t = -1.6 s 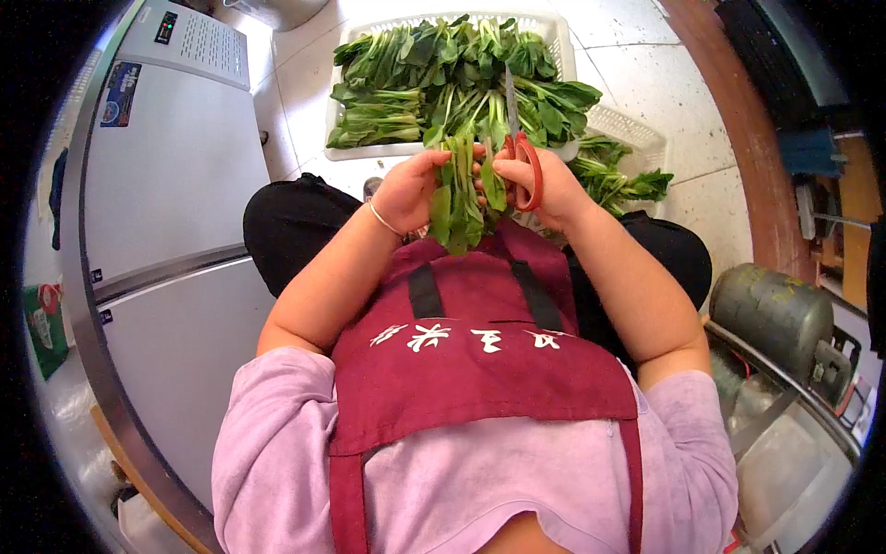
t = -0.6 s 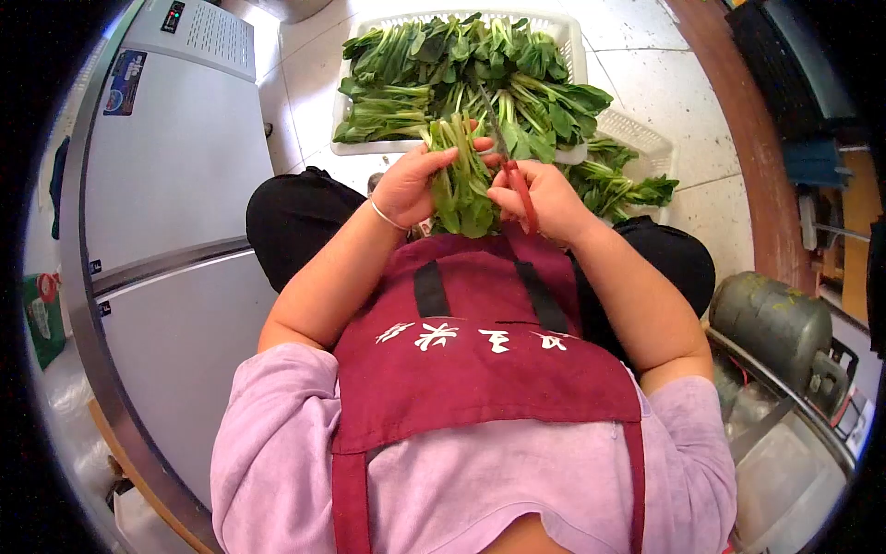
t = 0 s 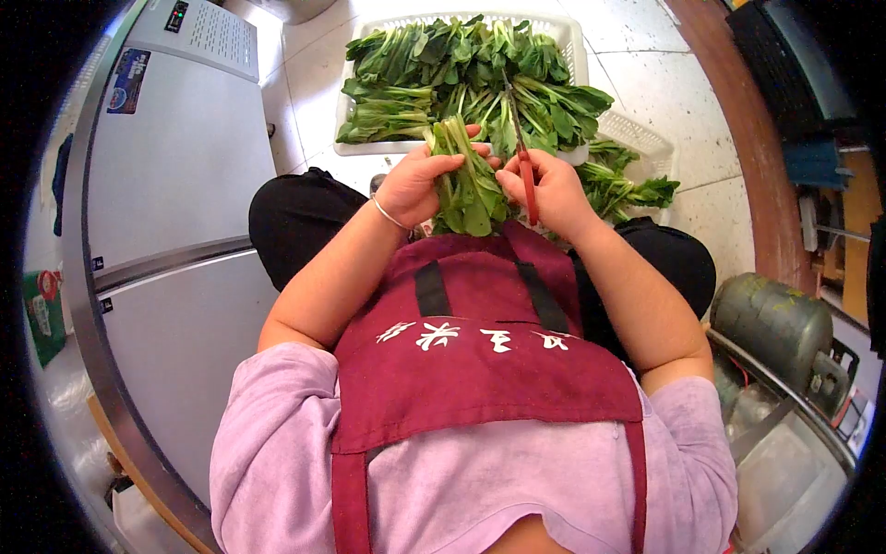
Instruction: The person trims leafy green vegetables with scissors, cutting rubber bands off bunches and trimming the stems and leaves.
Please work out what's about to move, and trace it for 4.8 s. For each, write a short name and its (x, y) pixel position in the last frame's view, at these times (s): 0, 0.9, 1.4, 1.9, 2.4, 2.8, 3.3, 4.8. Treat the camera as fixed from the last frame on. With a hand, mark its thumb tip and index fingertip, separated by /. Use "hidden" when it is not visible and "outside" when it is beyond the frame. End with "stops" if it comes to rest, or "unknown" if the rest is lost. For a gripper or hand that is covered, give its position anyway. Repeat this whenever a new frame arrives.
red-handled scissors: (522, 152) (529, 143) (527, 160) (514, 174) (505, 187) (499, 197) (497, 197) (489, 185)
bunch of leafy greens: (464, 177) (456, 184) (440, 177) (447, 175) (449, 178) (438, 187) (430, 188) (384, 103)
left hand: (463, 159)/(478, 130) (455, 143)/(461, 139) (423, 128)/(460, 130) (454, 149)/(473, 151) (455, 154)/(466, 167) (448, 163)/(456, 180) (439, 193)/(438, 189) (366, 130)/(376, 117)
right hand: (499, 179)/(502, 176) (512, 172)/(513, 178) (519, 181)/(527, 183) (494, 198)/(517, 192) (488, 209)/(517, 207) (483, 216)/(522, 224) (479, 216)/(505, 223) (479, 207)/(496, 207)

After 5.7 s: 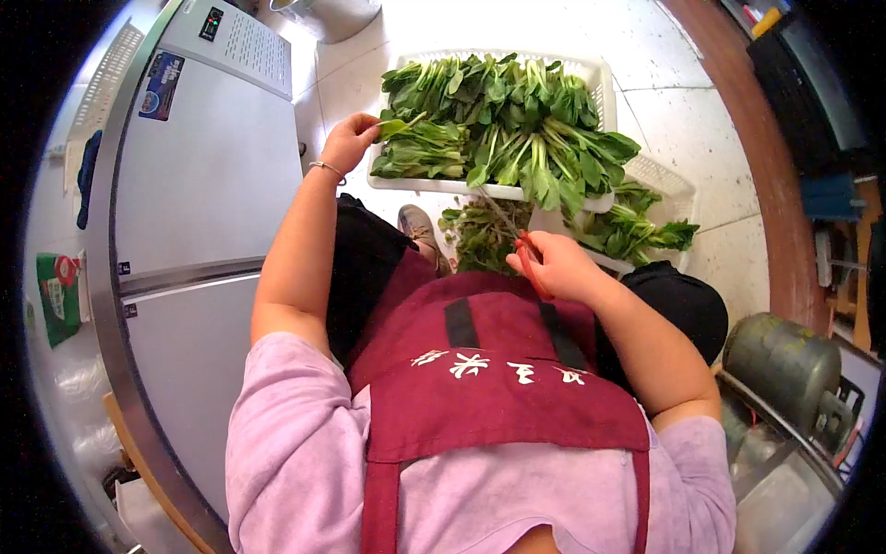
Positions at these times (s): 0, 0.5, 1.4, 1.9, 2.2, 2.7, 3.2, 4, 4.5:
red-handled scissors: (521, 238) (520, 238) (522, 233) (536, 232) (568, 223) (570, 205) (534, 247) (531, 240) (527, 248)
thick-stemmed bok choy: (541, 172) (541, 172) (541, 172) (539, 168) (529, 155) (480, 176) (468, 196) (453, 204) (453, 203)
left hand: (379, 126)/(377, 126) (386, 128)/(392, 127) (539, 143)/(519, 143) (532, 144)/(519, 151) (515, 137)/(520, 137) (468, 162)/(487, 155) (481, 206)/(473, 181) (460, 206)/(448, 193) (465, 208)/(451, 185)
right hand: (510, 261)/(526, 258) (509, 259)/(526, 259) (510, 258)/(522, 250) (529, 252)/(539, 242) (548, 235)/(554, 230) (554, 216)/(555, 219) (523, 270)/(533, 269) (519, 277)/(538, 235) (513, 278)/(530, 263)

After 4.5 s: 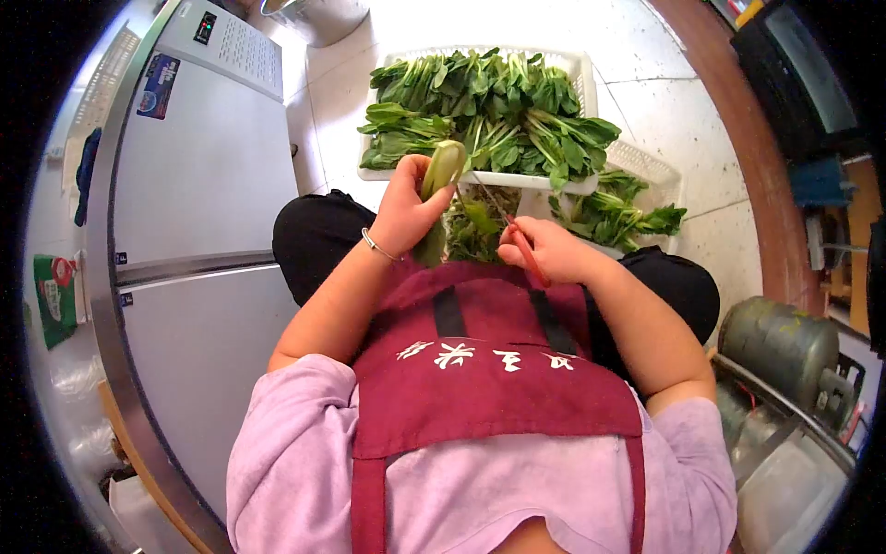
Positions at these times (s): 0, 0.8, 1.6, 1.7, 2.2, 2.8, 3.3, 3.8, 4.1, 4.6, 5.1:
red-handled scissors: (511, 224) (502, 243) (493, 243) (492, 244) (506, 223) (517, 216) (515, 207) (528, 196) (529, 201) (529, 204) (588, 154)
thick-stemmed bok choy: (438, 181) (445, 209) (452, 222) (451, 223) (407, 223) (400, 178) (407, 60) (427, 79) stops
small wilted leafy green: hidden hidden hidden hidden hidden hidden hidden hidden (560, 140) (549, 134) (534, 135)
left hand: (449, 187)/(436, 167) (453, 212)/(449, 192) (454, 225)/(443, 218) (453, 225)/(443, 218) (414, 179)/(438, 183) (396, 133)/(418, 139) (421, 50)/(407, 55) (524, 101)/(512, 102) (551, 120)/(541, 134) (531, 127)/(532, 132) (502, 126)/(511, 129)
right hand: (499, 253)/(515, 240) (494, 254)/(500, 279) (484, 245)/(499, 282) (482, 246)/(500, 283) (493, 225)/(502, 256) (501, 225)/(512, 244) (501, 221)/(516, 235) (512, 212)/(521, 221) (513, 215)/(524, 221) (516, 222)/(527, 226) (570, 158)/(561, 174)

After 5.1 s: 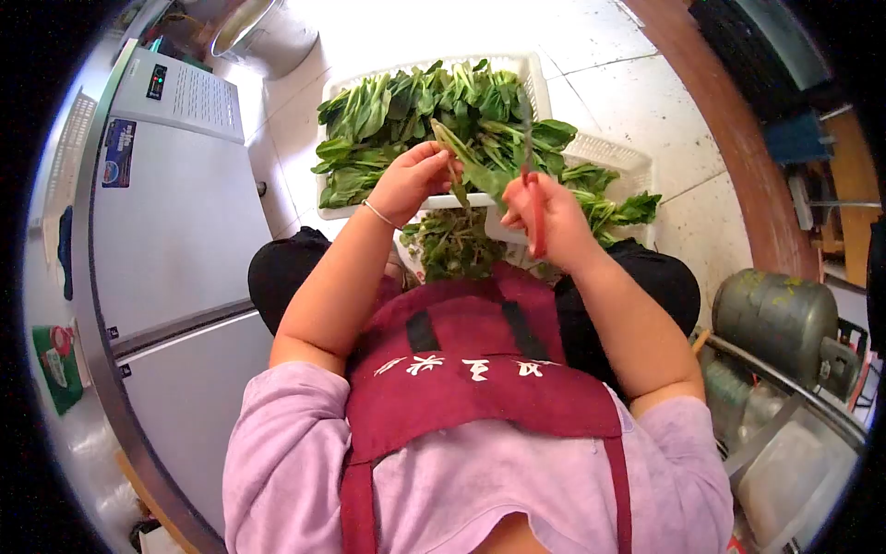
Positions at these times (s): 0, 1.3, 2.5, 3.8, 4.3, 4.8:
red-handled scissors: (530, 175) (517, 181) (519, 192) (531, 160) (495, 178) (478, 224)
small wilted leafy green: (473, 161) (488, 249) hidden hidden hidden hidden
broad-leaved bok choy: (540, 137) (540, 137) (540, 137) (453, 167) (407, 211) (403, 196)
left hand: (443, 152)/(453, 153) (470, 213)/(471, 218) (446, 255)/(436, 244) (440, 163)/(428, 154) (394, 191)/(423, 182) (407, 192)/(423, 202)
right hand: (509, 184)/(505, 199) (496, 213)/(493, 211) (501, 204)/(505, 196) (510, 170)/(511, 167) (483, 197)/(490, 196) (465, 243)/(488, 244)

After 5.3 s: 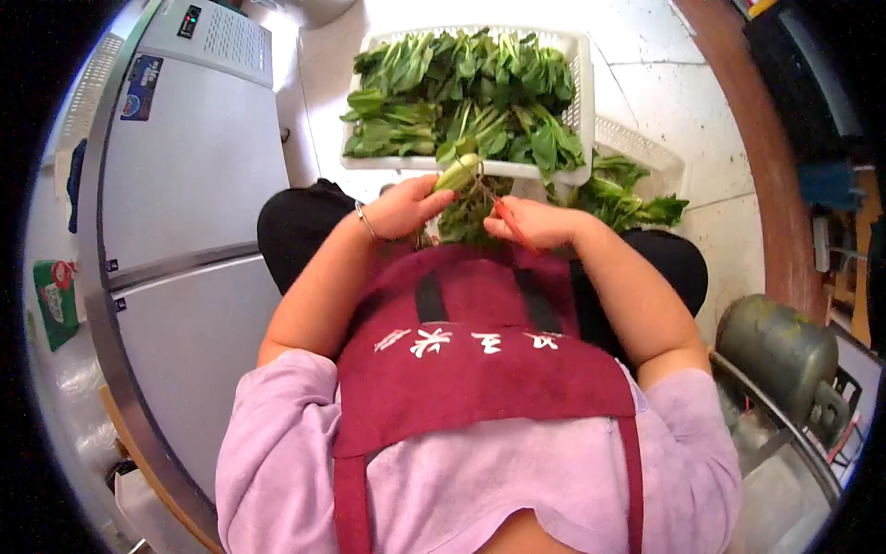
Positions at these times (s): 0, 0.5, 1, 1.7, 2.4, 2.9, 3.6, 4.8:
red-handled scissors: (498, 206) (486, 243) (485, 238) (554, 137) (558, 139) (625, 94) (600, 107) (542, 144)
broad-leaved bok choy: (448, 181) (441, 231) (436, 231) (426, 156) (455, 55) (450, 62) stops
slender leafy green: hidden hidden hidden (525, 136) (530, 129) (533, 126) (514, 113) (506, 159)
left hand: (453, 195)/(457, 198) (447, 237)/(446, 246) (443, 240)/(436, 239) (436, 172)/(427, 160) (472, 48)/(450, 39) (533, 118)/(520, 133) (497, 105)/(497, 107) (490, 178)/(497, 164)
right hand: (482, 229)/(504, 233) (471, 251)/(502, 274) (471, 246)/(505, 269) (540, 138)/(539, 166) (548, 134)/(541, 155) (619, 90)/(594, 110) (589, 103)/(575, 127) (529, 166)/(529, 171)

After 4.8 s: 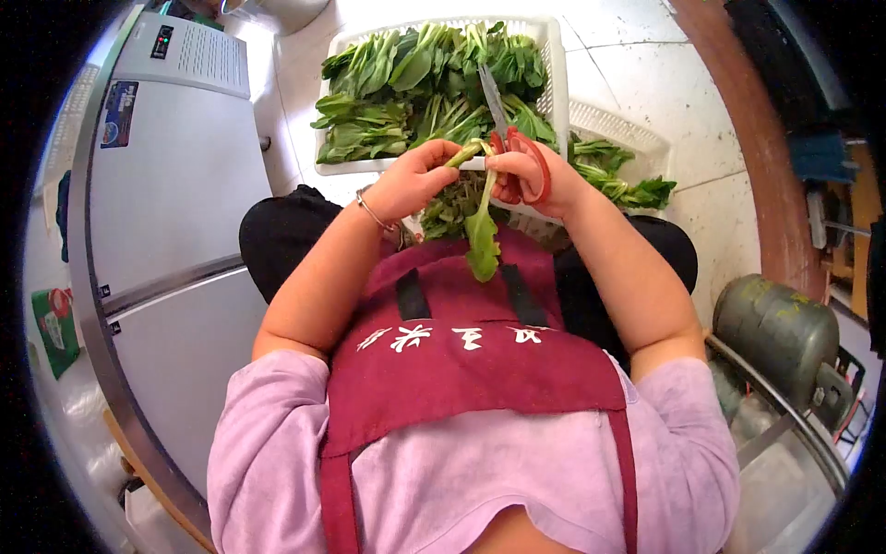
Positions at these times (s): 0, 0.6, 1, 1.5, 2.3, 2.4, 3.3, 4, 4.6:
red-handled scissors: (504, 136) (505, 138) (481, 172) (462, 211) (470, 219) (467, 216) (493, 200) (495, 169) (469, 199)
slender leafy green: (461, 157) (453, 159) (386, 178) (402, 210) (363, 141) (368, 124) stops
pale-stemmed bok choy: hidden hidden (518, 125) (518, 125) (518, 125) (518, 125) (528, 122) (450, 128) (412, 171)
left hand: (456, 175)/(464, 160) (453, 172)/(451, 156) (391, 154)/(412, 157) (408, 190)/(423, 201) (369, 146)/(365, 144) (369, 124)/(367, 116) (534, 100)/(522, 99) (451, 121)/(464, 111) (429, 176)/(410, 173)
right hand: (491, 160)/(492, 165) (494, 156)/(489, 164) (470, 195)/(479, 196) (446, 230)/(478, 236) (457, 244)/(494, 238) (457, 242)/(493, 236) (503, 240)/(501, 241) (495, 196)/(495, 209) (450, 222)/(479, 230)

